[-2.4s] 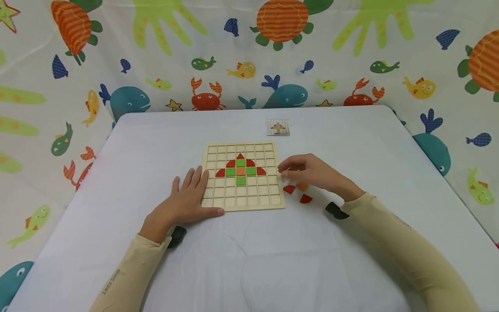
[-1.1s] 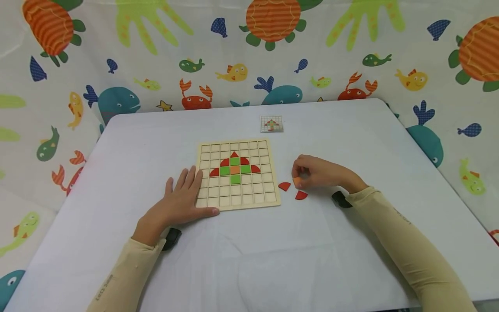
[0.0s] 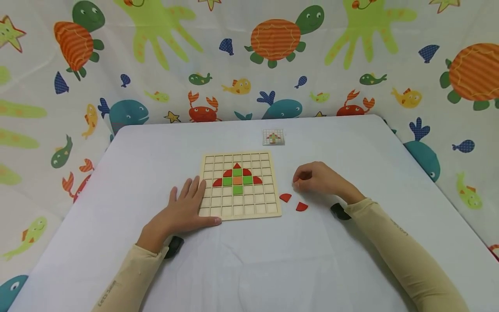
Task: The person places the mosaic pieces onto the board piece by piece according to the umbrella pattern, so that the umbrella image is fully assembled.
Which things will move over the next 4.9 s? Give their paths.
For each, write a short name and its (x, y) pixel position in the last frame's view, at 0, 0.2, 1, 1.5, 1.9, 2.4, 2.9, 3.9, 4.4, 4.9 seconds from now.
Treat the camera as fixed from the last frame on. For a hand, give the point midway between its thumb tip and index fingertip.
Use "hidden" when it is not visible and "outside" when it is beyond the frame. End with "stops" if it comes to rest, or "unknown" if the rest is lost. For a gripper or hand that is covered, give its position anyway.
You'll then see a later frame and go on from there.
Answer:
orange square mosaic tile: (295, 180) (294, 178) (265, 175) (243, 185) (240, 194) (237, 198) stops
right hand: (291, 185) (288, 177) (261, 173) (238, 184) (235, 192) (234, 195) (233, 196) (233, 196) (233, 194) (243, 190)

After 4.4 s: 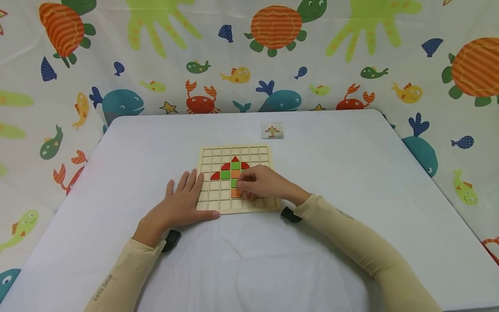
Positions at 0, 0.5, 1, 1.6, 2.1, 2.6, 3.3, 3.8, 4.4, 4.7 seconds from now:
red quarter-circle mosaic tile: (284, 193) (284, 193) (284, 193) (283, 190) (283, 185) (286, 184) (273, 181) (257, 189) (239, 200) (239, 204)
right hand: (232, 189) (242, 184) (275, 186) (277, 192) (277, 191) (275, 182) (265, 178) (254, 184) (237, 198) (236, 201)

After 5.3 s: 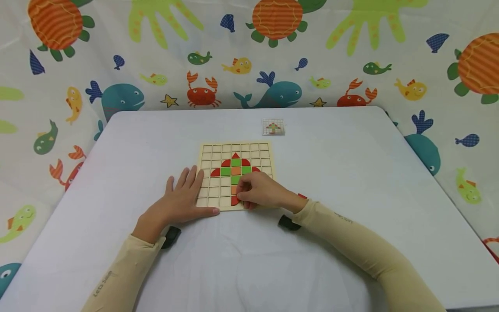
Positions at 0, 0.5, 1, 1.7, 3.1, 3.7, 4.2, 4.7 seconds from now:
red quarter-circle mosaic tile: (302, 197) (302, 197) (302, 197) (302, 197) (294, 177) (291, 171) (270, 171) (234, 178)
right hand: (234, 199) (233, 197) (234, 194) (283, 196) (290, 182) (283, 171) (261, 170) (229, 178)

